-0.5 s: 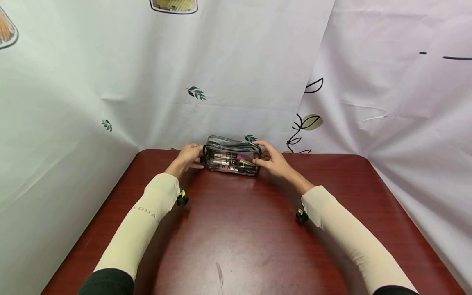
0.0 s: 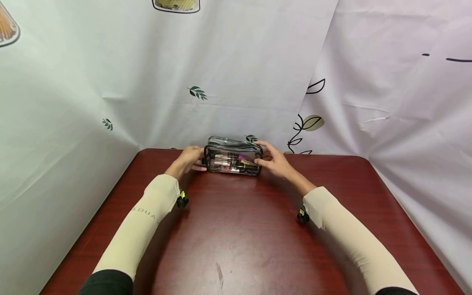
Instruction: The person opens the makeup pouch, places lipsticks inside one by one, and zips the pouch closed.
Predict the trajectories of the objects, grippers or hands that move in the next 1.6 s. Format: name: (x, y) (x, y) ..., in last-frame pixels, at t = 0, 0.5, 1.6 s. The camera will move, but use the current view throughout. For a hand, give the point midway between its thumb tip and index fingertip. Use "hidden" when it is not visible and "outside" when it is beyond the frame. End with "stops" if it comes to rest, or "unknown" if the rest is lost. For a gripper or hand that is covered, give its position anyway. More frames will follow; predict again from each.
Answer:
clear makeup pouch with black trim: (232, 157) (237, 157) (243, 157)
left hand: (202, 152) (206, 153) (212, 153)
right hand: (251, 152) (255, 150) (262, 151)

